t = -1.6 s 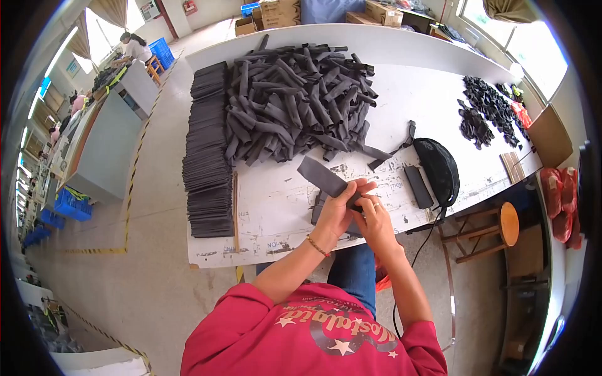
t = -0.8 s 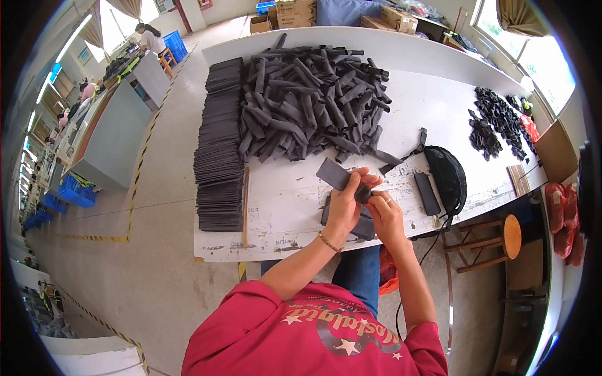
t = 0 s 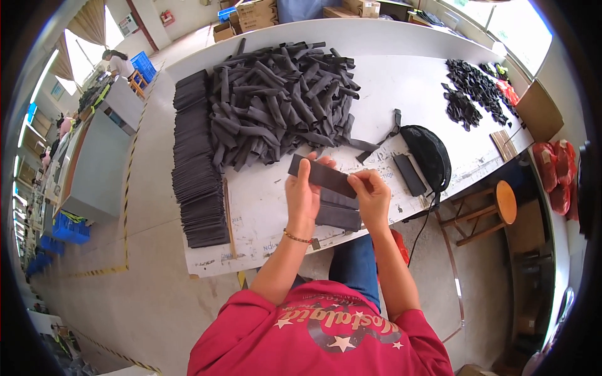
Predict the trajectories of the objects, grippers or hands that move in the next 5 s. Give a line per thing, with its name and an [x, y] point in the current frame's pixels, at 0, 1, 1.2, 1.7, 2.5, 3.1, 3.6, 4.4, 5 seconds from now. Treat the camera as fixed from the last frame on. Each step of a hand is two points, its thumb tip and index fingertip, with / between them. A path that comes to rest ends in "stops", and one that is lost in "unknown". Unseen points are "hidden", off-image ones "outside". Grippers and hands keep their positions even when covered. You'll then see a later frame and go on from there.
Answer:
dark gray fabric sleeve: [324, 176] [326, 182] [329, 192] [335, 193] [336, 199] stops
dark gray fabric sleeve: hidden [319, 138] [319, 138] [319, 138] [317, 153] [318, 168] [320, 172] [307, 174] [299, 176]
flat black insert strip: [409, 175] [409, 175] [409, 175] [409, 175] [410, 170] [354, 202] [368, 200] [348, 199] [337, 192]
left hand: [306, 159]/[317, 155] [302, 167]/[306, 162] [301, 171]/[307, 171] [298, 142]/[299, 148] [308, 159]/[312, 159] [316, 169]/[321, 167] [319, 173]/[323, 169] [335, 174]/[345, 168] [322, 171]/[335, 167]
right hand: [351, 177]/[352, 178] [357, 186]/[357, 181] [347, 190]/[348, 191] [352, 197]/[357, 195] [401, 178]/[403, 174] [350, 218]/[362, 206] [361, 206]/[358, 192] [344, 203]/[352, 186] [346, 206]/[349, 195]

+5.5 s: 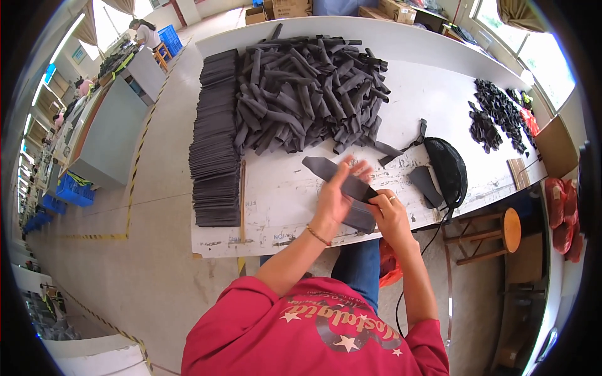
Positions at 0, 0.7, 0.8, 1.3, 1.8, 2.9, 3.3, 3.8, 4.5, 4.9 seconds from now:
dark gray fabric sleeve: [334, 174] [340, 173] [338, 173] [340, 172] [352, 185] [353, 197] stops
dark gray fabric sleeve: [386, 149] [386, 149] [386, 149] [386, 149] [386, 149] [392, 136] [356, 156] [340, 167] [325, 170] [328, 171]
flat black insert strip: hidden hidden hidden [430, 184] [430, 184] [420, 187] [423, 182] [374, 206] [367, 198] [368, 189]
left hand: [350, 164]/[362, 161] [348, 165]/[360, 161] [345, 164]/[358, 159] [343, 160]/[357, 154] [326, 160]/[335, 160] [386, 140]/[384, 137] [355, 151]/[356, 151] [343, 162]/[346, 164] [329, 166]/[334, 167] [331, 168]/[335, 169]
right hand: [371, 207]/[375, 201] [369, 198]/[372, 195] [366, 198]/[370, 194] [371, 186]/[371, 187] [378, 186]/[376, 191] [420, 202]/[421, 197] [418, 191]/[422, 178] [382, 211]/[385, 207] [379, 199]/[379, 193] [387, 195]/[378, 189]

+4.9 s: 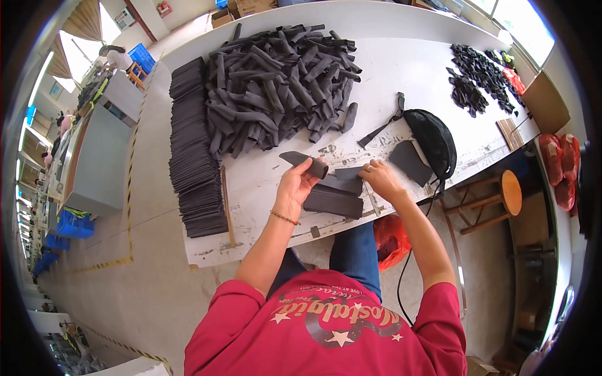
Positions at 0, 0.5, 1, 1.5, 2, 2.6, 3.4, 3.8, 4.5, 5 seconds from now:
dark gray fabric sleeve: [306, 163] [308, 160] [311, 161] [314, 161] [297, 153] [314, 168] [310, 165] [308, 165] [289, 162] [316, 166]
flat black insert strip: [351, 173] [354, 176] [355, 187] [359, 177] [337, 180] [345, 189] hidden hidden hidden hidden
left hand: [308, 159]/[313, 159] [311, 156]/[317, 156] [315, 156]/[319, 155] [321, 158]/[325, 157] [318, 150]/[332, 150] [332, 165]/[347, 163] [323, 159]/[336, 155] [317, 156]/[331, 152] [290, 148]/[304, 140] [288, 150]/[296, 148]
right hand: [372, 176]/[362, 172] [356, 192]/[367, 179] [353, 197]/[357, 177] [359, 184]/[359, 174] [343, 195]/[347, 180] [344, 196]/[348, 184] [342, 189]/[343, 185] [341, 189]/[342, 185] [351, 179]/[351, 179] [346, 169]/[348, 168]

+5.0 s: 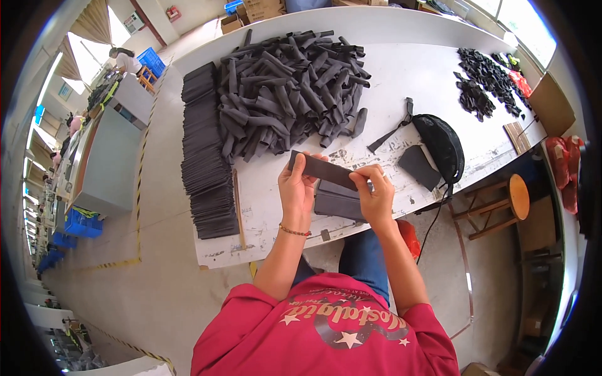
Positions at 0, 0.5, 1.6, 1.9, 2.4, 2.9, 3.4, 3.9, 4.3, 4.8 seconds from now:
dark gray fabric sleeve: [326, 171] [330, 174] [353, 191] stops
dark gray fabric sleeve: [359, 122] [359, 122] [362, 121] [370, 123] [334, 149] [327, 155] [352, 140] [355, 157] [369, 155] [366, 164]
flat black insert strip: hidden hidden [417, 164] [413, 170] [402, 178] [391, 177] [391, 204] [405, 178] [417, 199] [409, 191]
left hand: [300, 155]/[307, 154] [297, 157]/[303, 155] [357, 118]/[353, 119] [362, 129]/[361, 127] [335, 151]/[334, 148] [319, 146]/[326, 148] [348, 134]/[355, 134] [348, 145]/[356, 149] [366, 154]/[370, 153] [366, 164]/[368, 157]
right hand: [356, 174]/[358, 174] [352, 191]/[356, 188] [402, 178]/[406, 175] [411, 188]/[413, 183] [409, 178]/[411, 171] [386, 187]/[390, 187] [388, 212]/[390, 203] [394, 191]/[406, 179] [410, 209]/[420, 190] [399, 195]/[400, 184]

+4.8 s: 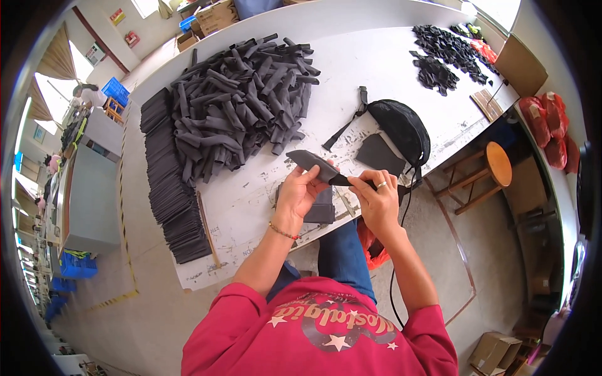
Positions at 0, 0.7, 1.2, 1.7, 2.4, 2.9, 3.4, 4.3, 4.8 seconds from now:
dark gray fabric sleeve: [313, 164] [292, 163] [287, 170] [282, 170] [290, 177] [288, 179] [277, 177] [292, 176] [307, 193]
flat black insert strip: [362, 185] [336, 192] [326, 195] [326, 185] hidden hidden hidden hidden hidden
left hand: [316, 164]/[318, 156] [319, 165]/[332, 162] [309, 170]/[328, 167] [285, 158]/[299, 153] [297, 170]/[312, 162] unknown
right hand: [354, 191]/[352, 179] [339, 202]/[343, 185] [326, 204]/[329, 193] [335, 201]/[338, 195] [326, 197]/[327, 194] [321, 198]/[322, 194] [312, 190]/[316, 192] [327, 172]/[329, 173] [352, 176]/[356, 173]

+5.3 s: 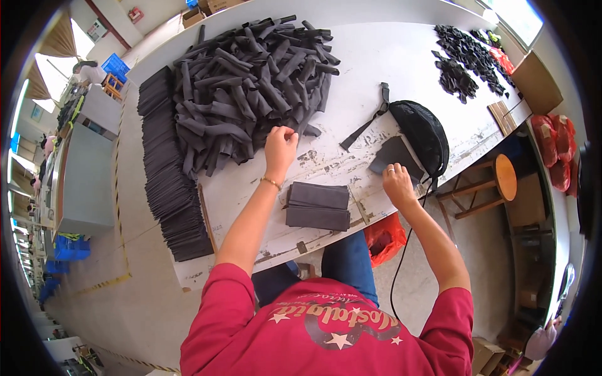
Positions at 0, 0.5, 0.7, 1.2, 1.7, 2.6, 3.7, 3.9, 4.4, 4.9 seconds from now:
dark gray fabric sleeve: [288, 132] [295, 161] [297, 163] [305, 164] [301, 173] [289, 168] [296, 167] [293, 178] [305, 185] [290, 188]
flat black insert strip: [388, 164] [376, 175] [364, 178] [355, 201] [356, 202] [346, 194] [387, 196] [354, 215] [360, 213] [332, 216]
left hand: [295, 136]/[291, 136] [295, 162]/[302, 157] [299, 166]/[306, 159] [305, 170]/[313, 160] [315, 174]/[312, 158] [307, 173]/[301, 154] [286, 168]/[292, 157] [292, 173]/[301, 164] [310, 181]/[316, 170] [313, 183]/[328, 174]
right hand: [390, 178]/[390, 173] [388, 174]/[387, 165] [367, 187]/[377, 176] [346, 204]/[348, 190] [350, 202]/[348, 193] [348, 195]/[342, 183] [376, 209]/[379, 195] [353, 224]/[358, 197] [357, 214]/[356, 199] [338, 223]/[344, 203]

